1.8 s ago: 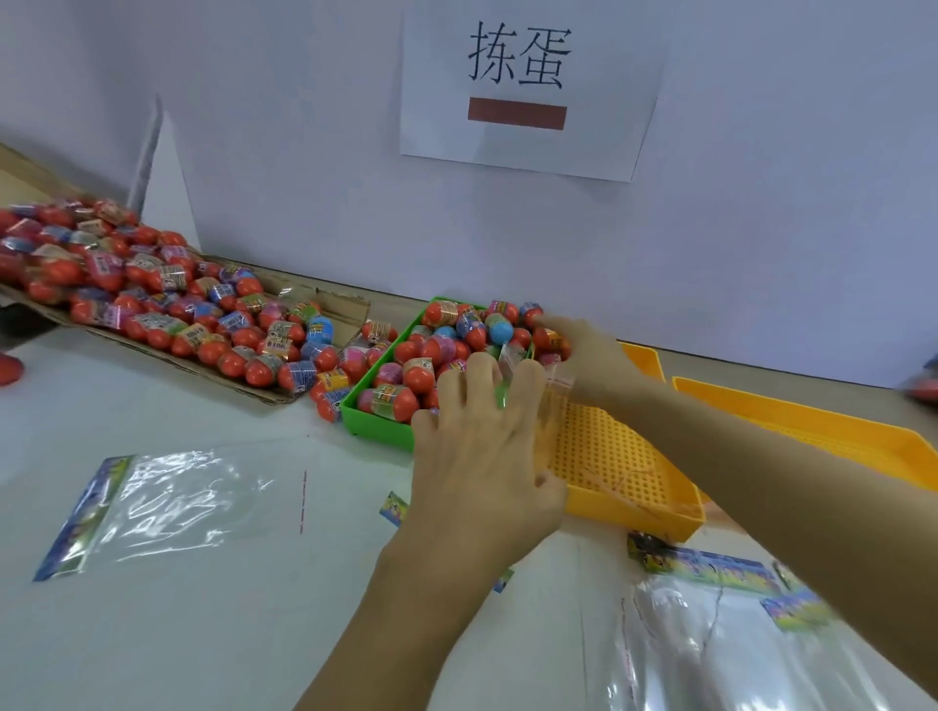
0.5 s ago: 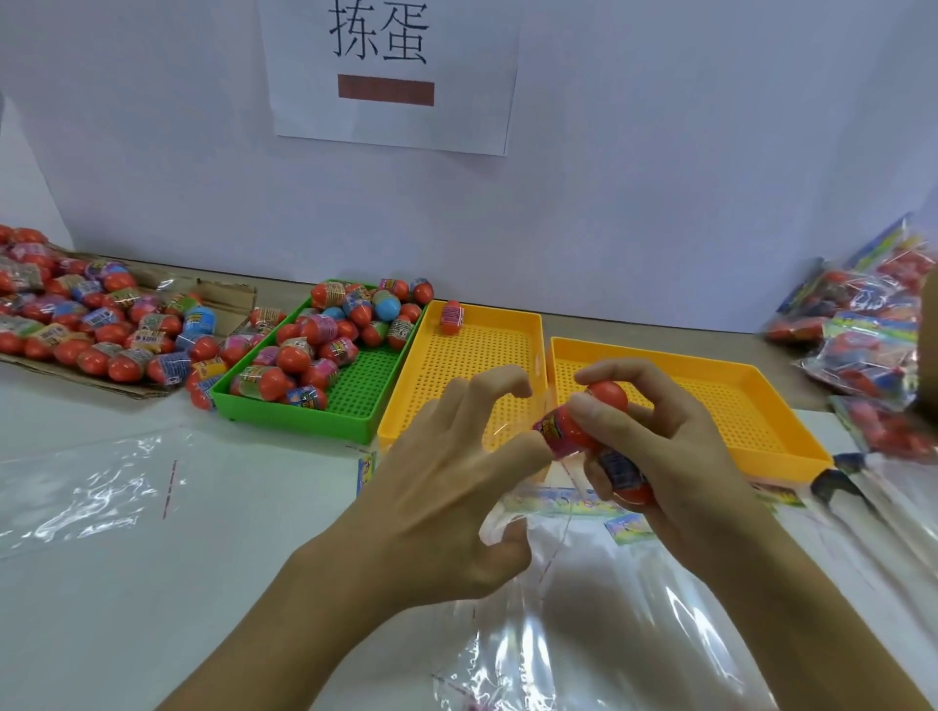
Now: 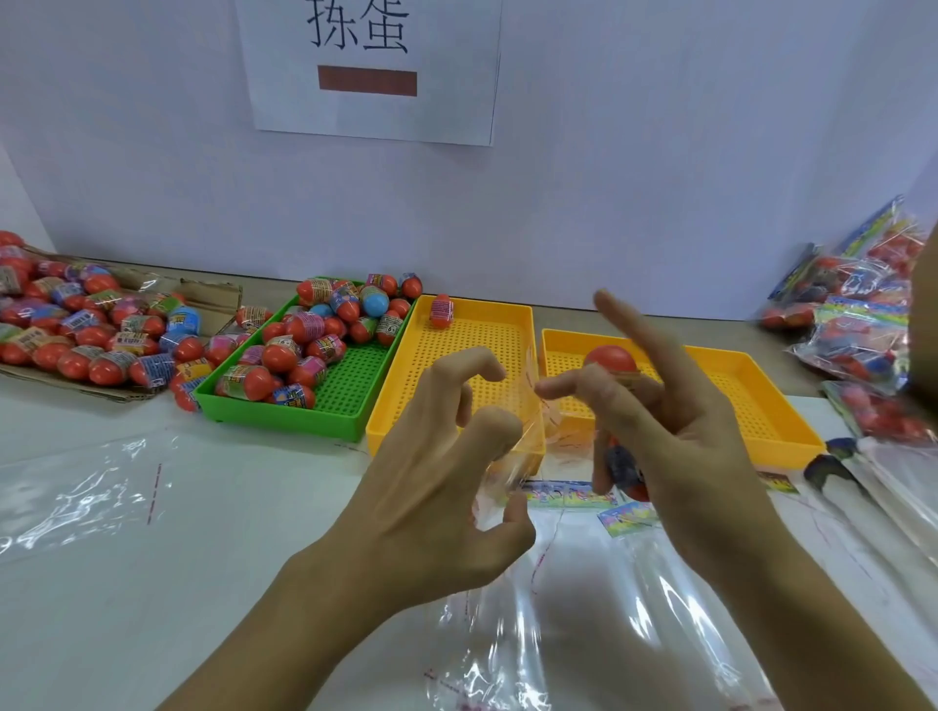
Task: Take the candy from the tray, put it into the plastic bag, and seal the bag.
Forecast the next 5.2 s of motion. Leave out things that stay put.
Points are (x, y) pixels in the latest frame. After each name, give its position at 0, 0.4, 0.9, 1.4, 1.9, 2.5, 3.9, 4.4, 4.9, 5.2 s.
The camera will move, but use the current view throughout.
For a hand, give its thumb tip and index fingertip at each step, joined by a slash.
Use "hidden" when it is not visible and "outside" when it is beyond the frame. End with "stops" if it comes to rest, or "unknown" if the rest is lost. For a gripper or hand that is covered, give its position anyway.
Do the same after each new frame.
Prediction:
clear plastic bag with colorful header: (501, 447) (496, 461) (508, 460) (516, 462) (505, 461) (508, 465) (546, 428) (549, 438) (549, 442) (540, 446)
red candy egg with magenta wrapper: hidden hidden hidden hidden hidden hidden (528, 492) (538, 497) (574, 497) (547, 498)
red candy egg with yellow wrapper: (610, 368) (551, 416) (492, 496) (487, 506) (495, 507) (479, 509) (523, 435) (521, 449) (532, 457) (494, 460)
red candy egg with blue wrapper: (627, 471) (622, 468) (624, 445) (626, 428) (550, 410) (506, 472) (566, 397) (573, 400) (571, 399) (559, 409)
left hand: (529, 493)/(508, 435) (527, 502)/(534, 442) (529, 511)/(538, 447) (524, 527)/(527, 469) (529, 521)/(538, 465) (547, 509)/(529, 444) (548, 462)/(538, 420) (549, 527)/(538, 442) (557, 510)/(547, 439) (553, 469)/(545, 448)
right hand: (572, 386)/(588, 300) (537, 453)/(556, 366) (530, 450)/(516, 449) (611, 413)/(622, 394) (544, 429)/(582, 418) (540, 480)/(501, 460) (562, 417)/(547, 378) (569, 409)/(558, 390) (564, 413)/(553, 393) (546, 430)/(537, 385)

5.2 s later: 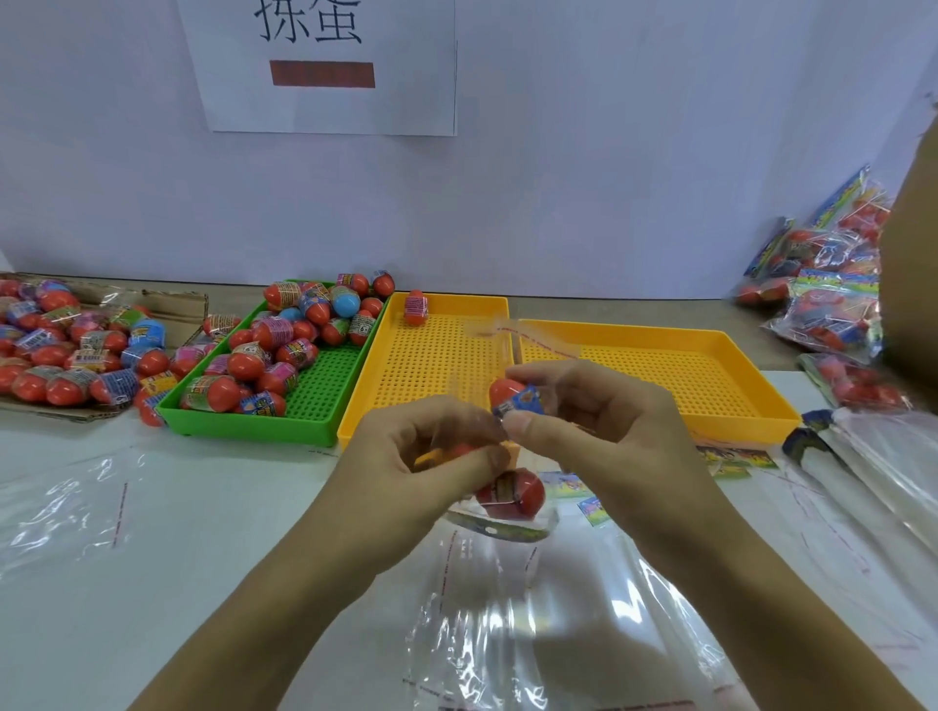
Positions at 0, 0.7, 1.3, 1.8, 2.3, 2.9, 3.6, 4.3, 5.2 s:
clear plastic bag with colorful header: (507, 440) (484, 451) (407, 579) hidden hidden (380, 597) (367, 608) (370, 602) (439, 501)
red candy egg with magenta wrapper: (511, 494) (505, 503) (391, 611) hidden hidden (373, 659) (373, 659) (354, 644) (456, 548)
red candy egg with yellow wrapper: (463, 457) (451, 501) hidden hidden hidden (323, 628) (323, 628) hidden (407, 532)
red candy egg with blue wrapper: (520, 402) (500, 462) (415, 557) hidden hidden (396, 603) (396, 603) (395, 592) (452, 490)
red candy egg with pink wrapper: (415, 308) (415, 308) (415, 308) (415, 308) (411, 303) (535, 373) (474, 446) (456, 500) (412, 459)
left hand: (521, 462)/(513, 441) (492, 429)/(502, 419) (424, 472)/(452, 470) (500, 502)/(443, 497) (479, 543)/(427, 514) (506, 582)/(409, 515) (442, 436)/(393, 516) (473, 439)/(461, 525) (368, 336)/(412, 396)
right hand: (511, 423)/(501, 377) (522, 387)/(511, 363) (578, 286)/(534, 363) (474, 285)/(480, 317) (397, 306)/(417, 292) (515, 396)/(507, 361) (468, 459)/(463, 459) (474, 503)/(465, 465) (471, 459)/(482, 420)

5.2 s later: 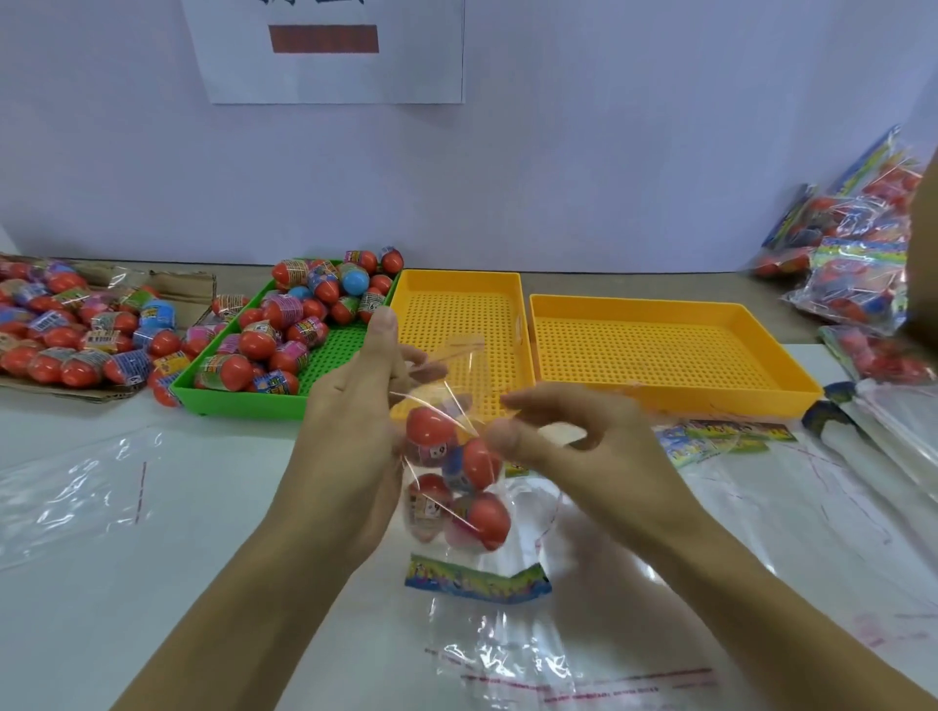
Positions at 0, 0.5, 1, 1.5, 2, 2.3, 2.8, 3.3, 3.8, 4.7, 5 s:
clear plastic bag with colorful header: (457, 476) (492, 447) (479, 458) (450, 466) (456, 464) (459, 462) (471, 456) (526, 439) (499, 507) (468, 563) (459, 586)
red candy egg with magenta wrapper: (478, 522) (515, 486) (501, 504) (438, 523) (456, 516) (468, 511) (490, 501) (567, 487) (540, 554) (464, 643) (433, 649)
red candy egg with yellow wrapper: (427, 507) (459, 484) (440, 495) hidden hidden hidden hidden (504, 493) (462, 543) (408, 600) (398, 610)
red candy egg with blue wrapper: (472, 465) (508, 439) (498, 455) (450, 475) (465, 474) (476, 473) (496, 471) (555, 439) (537, 490) (497, 600) (479, 621)
red candy egg with pink wrapper: (429, 435) (474, 398) (444, 451) (431, 440) (435, 436) (437, 433) (442, 428) (498, 425) (477, 453) (458, 556) (469, 572)
left hand: (383, 310)/(428, 372) (519, 419)/(480, 365) (490, 402)/(489, 409) (432, 358)/(487, 328) (554, 461)/(558, 455) (553, 508)/(497, 405) (532, 411)/(495, 305) (494, 391)/(451, 318) (458, 369)/(500, 376) (519, 447)/(560, 473) (537, 476)/(537, 515)
right hand: (491, 434)/(498, 396) (526, 407)/(503, 375) (528, 392)/(516, 404) (681, 311)/(551, 321) (651, 322)/(508, 335) (584, 361)/(576, 355) (511, 435)/(489, 419) (562, 384)/(566, 418) (606, 348)/(626, 338) (513, 465)/(517, 440) unknown

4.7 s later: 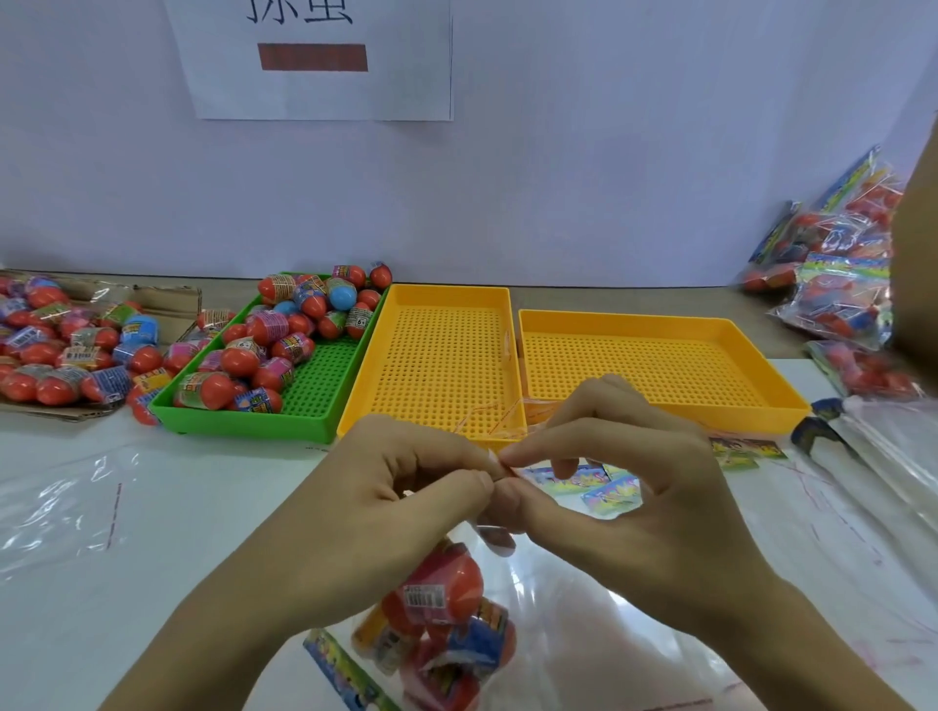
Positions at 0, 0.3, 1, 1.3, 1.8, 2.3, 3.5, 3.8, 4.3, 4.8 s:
clear plastic bag with colorful header: (447, 594) (438, 618) (439, 625) (433, 595) (363, 447) (431, 431) (509, 434) (511, 441) (501, 431) (503, 447)
red candy egg with magenta wrapper: (440, 682) (409, 687) (396, 691) (418, 669) (386, 503) (459, 480) (539, 489) (548, 495) (524, 489) (538, 507)
red candy egg with yellow wrapper: (384, 633) (375, 643) (381, 636) (383, 613) (329, 485) (403, 480) (476, 487) (485, 496) (462, 483) (472, 505)
red candy egg with blue wrapper: (475, 635) (457, 657) (449, 667) (465, 633) (386, 453) (455, 436) (533, 439) (538, 446) (519, 440) (529, 453)
red candy egg with pink wrapper: (437, 586) (448, 603) (450, 602) (446, 570) (332, 429) (406, 425) (482, 415) (486, 424) (471, 414) (476, 430)
thin adhesive backing strip: hidden hidden hidden (554, 470) (623, 392) (562, 439) hidden hidden hidden hidden
left hand: (500, 472)/(543, 498) (520, 501)/(520, 540) (512, 488)/(538, 528) (492, 448)/(517, 488) (293, 334)/(336, 339) (351, 344)/(392, 351) (462, 395)/(492, 391) (459, 395)/(494, 406) (456, 387)/(485, 370) (466, 403)/(497, 391)

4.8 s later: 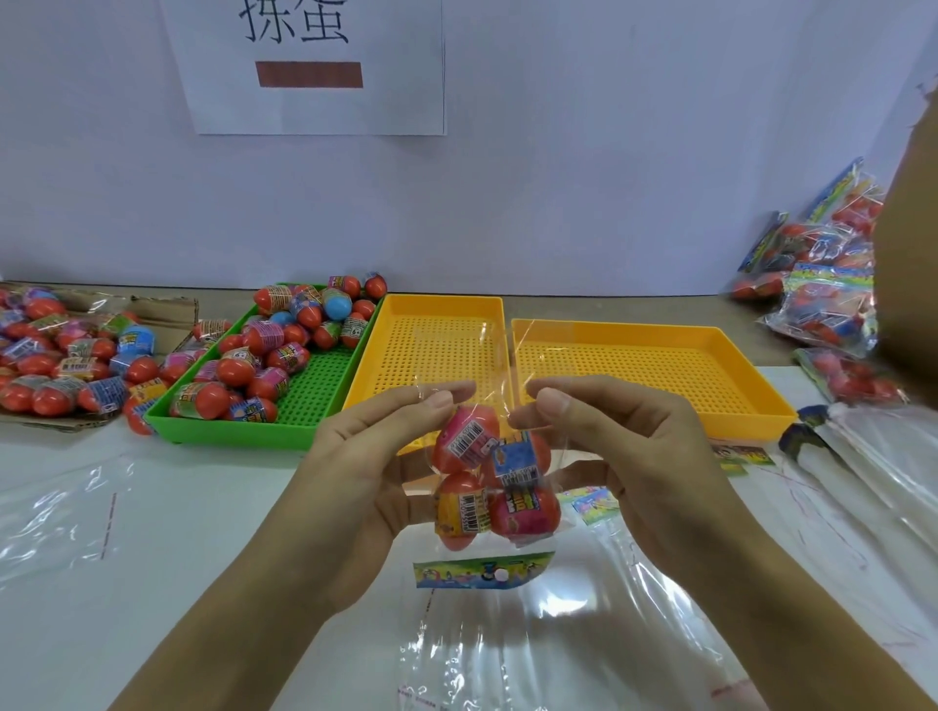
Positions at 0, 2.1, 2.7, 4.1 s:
clear plastic bag with colorful header: (491, 454) (496, 483) (503, 497) hidden
red candy egg with magenta wrapper: (525, 513) (531, 501) (543, 524) hidden
red candy egg with blue wrapper: (516, 460) (517, 442) (535, 456) hidden
clear plastic bag with colorful header: hidden hidden (525, 648) (546, 590)
left hand: (454, 412)/(486, 400) (506, 446)/(460, 450) (462, 453)/(431, 433) (479, 625)/(486, 612)
right hand: (541, 400)/(524, 385) (584, 410)/(571, 392) (581, 435)/(540, 429) (504, 278)/(480, 286)

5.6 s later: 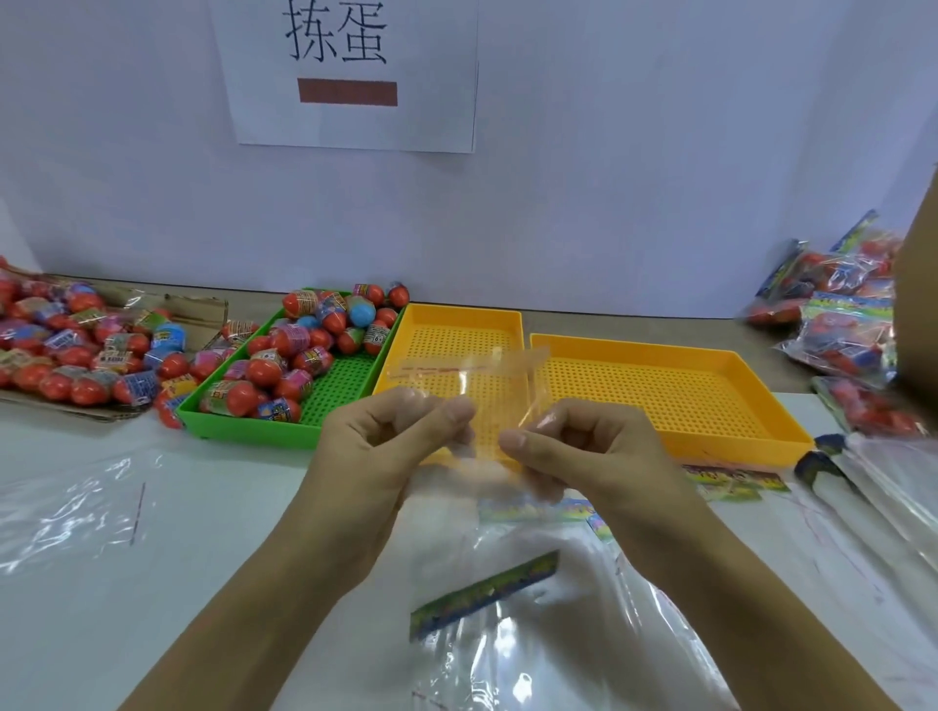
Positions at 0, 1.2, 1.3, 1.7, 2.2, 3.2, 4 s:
clear plastic bag with colorful header: (476, 484) (415, 405) (437, 413) (489, 500) (438, 436) (471, 503) (443, 515)
clear plastic bag with colorful header: (481, 491) (515, 589) stops
left hand: (467, 412)/(466, 436) (376, 338)/(402, 371) (413, 350)/(432, 409) (453, 374)/(464, 414) (455, 407)/(463, 393) (583, 624)/(495, 556) (516, 532)/(505, 486)
right hand: (511, 442)/(525, 465) (550, 389)/(536, 405) (547, 408)/(526, 360) (510, 453)/(527, 460) (570, 370)/(555, 438) (494, 510)/(495, 463) (490, 511)/(485, 444)

